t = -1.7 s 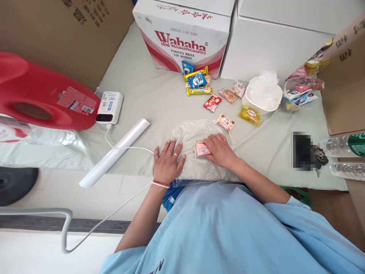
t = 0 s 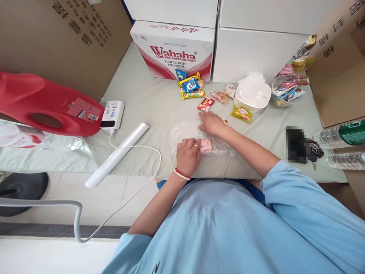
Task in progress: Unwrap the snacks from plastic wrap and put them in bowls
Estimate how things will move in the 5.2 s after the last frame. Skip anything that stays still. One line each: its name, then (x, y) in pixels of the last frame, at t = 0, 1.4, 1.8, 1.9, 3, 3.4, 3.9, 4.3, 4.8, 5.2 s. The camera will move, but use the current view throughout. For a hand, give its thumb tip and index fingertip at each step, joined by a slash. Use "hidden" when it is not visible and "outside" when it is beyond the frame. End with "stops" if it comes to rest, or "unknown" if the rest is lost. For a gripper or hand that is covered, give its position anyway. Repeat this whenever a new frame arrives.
pink snack packets: (204, 145) (199, 147) (204, 145) (206, 145) (197, 144) (218, 149) (259, 106) (287, 75) (288, 72) (286, 79)
clear plastic wrap sheet: (202, 140) (201, 147) (209, 144) (205, 143) (196, 144) (219, 149) (259, 105) (287, 75) (288, 72) (286, 79)
left hand: (198, 147)/(201, 142) (185, 143)/(181, 143) (203, 148)/(205, 146) (205, 149)/(206, 144) (197, 148)/(193, 144) (222, 169)/(228, 162) (195, 162)/(200, 155) (192, 162)/(198, 155) (192, 163)/(197, 156) (192, 162)/(196, 157)
right hand: (200, 125)/(200, 117) (203, 157)/(196, 155) (206, 158)/(201, 158) (215, 148)/(211, 150) (202, 143)/(201, 145) (222, 150)/(220, 147) unknown

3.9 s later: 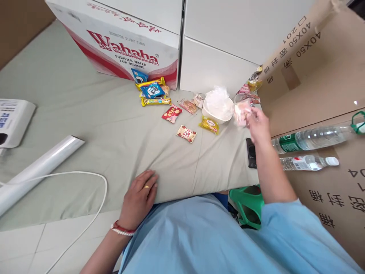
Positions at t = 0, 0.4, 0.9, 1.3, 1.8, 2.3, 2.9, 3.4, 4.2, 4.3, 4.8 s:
pink snack packets: (225, 120) (245, 95) (246, 94) (245, 98) stops
clear plastic wrap sheet: (225, 120) (245, 95) (246, 94) (245, 98) stops
clear plastic wrap sheet: hidden hidden hidden hidden (193, 174) (188, 176) (180, 177) (180, 194) (173, 177) (167, 179) (170, 194)
left hand: (158, 185)/(164, 176) (154, 186)/(162, 176) (154, 186)/(161, 177) (154, 185)/(160, 179) (190, 179)/(185, 174) (181, 180)/(177, 176) (166, 189)/(164, 188) (170, 188)/(163, 170) (136, 171)/(135, 172) (127, 174)/(120, 173) (163, 215)/(157, 221)

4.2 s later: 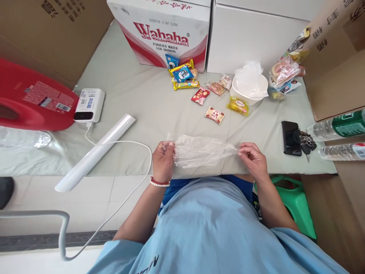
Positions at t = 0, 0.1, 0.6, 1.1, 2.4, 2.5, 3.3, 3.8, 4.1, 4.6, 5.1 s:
clear plastic wrap sheet: (202, 151) (198, 153) (201, 167) (199, 165) (195, 143) (194, 146) (195, 148) stops
blue snack packet: (183, 74) (183, 74) (183, 74) (183, 74) (183, 74) (183, 74) (183, 74) (178, 75) (183, 89) (179, 88) (179, 88)
left hand: (173, 142)/(172, 145) (167, 144)/(160, 144) (194, 184)/(189, 187) (170, 167)/(167, 168) (174, 169)/(178, 170) (169, 169)/(174, 168) (184, 151)/(183, 137) stops
right hand: (238, 153)/(238, 152) (234, 155)/(234, 155) (231, 150)/(233, 154) (232, 147)/(234, 152) (225, 134)/(227, 138) (224, 139)/(227, 143) (236, 136)/(237, 138) (185, 84)/(182, 68) (191, 99)/(188, 86) (183, 71)/(181, 64) (187, 87)/(188, 81)

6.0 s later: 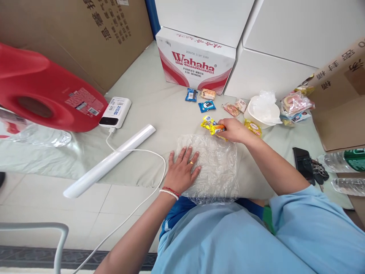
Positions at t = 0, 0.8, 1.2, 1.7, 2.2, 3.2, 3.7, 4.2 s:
clear plastic wrap sheet: (208, 167) (210, 171) (209, 170) (209, 171) (208, 168) (206, 168) (207, 167) (209, 157)
yellow snack bars: (212, 126) (211, 162) (204, 163) (212, 164) (200, 162) (200, 166) (209, 166) (209, 166)
left hand: (199, 167)/(199, 154) (196, 167)/(198, 153) (196, 167)/(198, 153) (198, 166)/(199, 153) (187, 166)/(190, 154) (185, 171)/(189, 158) (176, 196)/(185, 192) (182, 161)/(182, 161)
right hand: (217, 133)/(218, 131) (214, 165)/(222, 162) (209, 172)/(210, 161) (218, 171)/(218, 164) (204, 170)/(201, 158) (200, 174)/(197, 160) (237, 200)/(233, 191) (239, 162)/(238, 164)

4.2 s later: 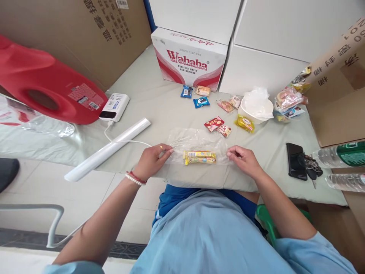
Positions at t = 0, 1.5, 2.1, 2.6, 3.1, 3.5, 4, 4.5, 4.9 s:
clear plastic wrap sheet: (198, 148) (188, 150) (193, 150) (197, 150) (210, 156) (205, 155) (206, 156) (198, 153) (189, 149)
yellow snack bars: (200, 158) (191, 153) (193, 151) (196, 151) (202, 151) (201, 152) (199, 152) (197, 152) (189, 148)
left hand: (172, 151)/(173, 152) (195, 158)/(198, 159) (186, 147)/(172, 133) (192, 150)/(194, 147) (199, 159)/(203, 147) (200, 160)/(205, 148) (199, 160)/(206, 148) (199, 162)/(206, 151) (189, 163)/(196, 153)
right hand: (228, 154)/(228, 156) (200, 155)/(191, 152) (193, 165)/(188, 159) (200, 153)/(192, 149) (220, 161)/(218, 159) (222, 162)/(216, 160) (230, 158)/(230, 157) (211, 155)/(213, 157) (197, 153)/(196, 155)

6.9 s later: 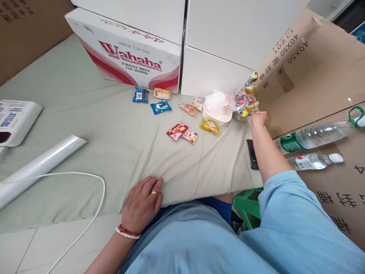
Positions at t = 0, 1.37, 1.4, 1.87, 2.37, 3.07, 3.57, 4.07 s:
pink snack packets: (231, 99) (230, 104) (230, 104) (243, 94) (249, 99) (247, 98) (249, 100) (249, 100)
clear plastic wrap sheet: (231, 99) (230, 104) (230, 104) (243, 94) (249, 99) (247, 98) (249, 100) (249, 100)
right hand: (253, 113)/(255, 112) (227, 113)/(226, 106) (227, 112)/(227, 106) (249, 96)/(250, 90) (252, 96)/(251, 96) (244, 100)/(248, 94) (233, 112)/(230, 110) (222, 150)/(222, 152)

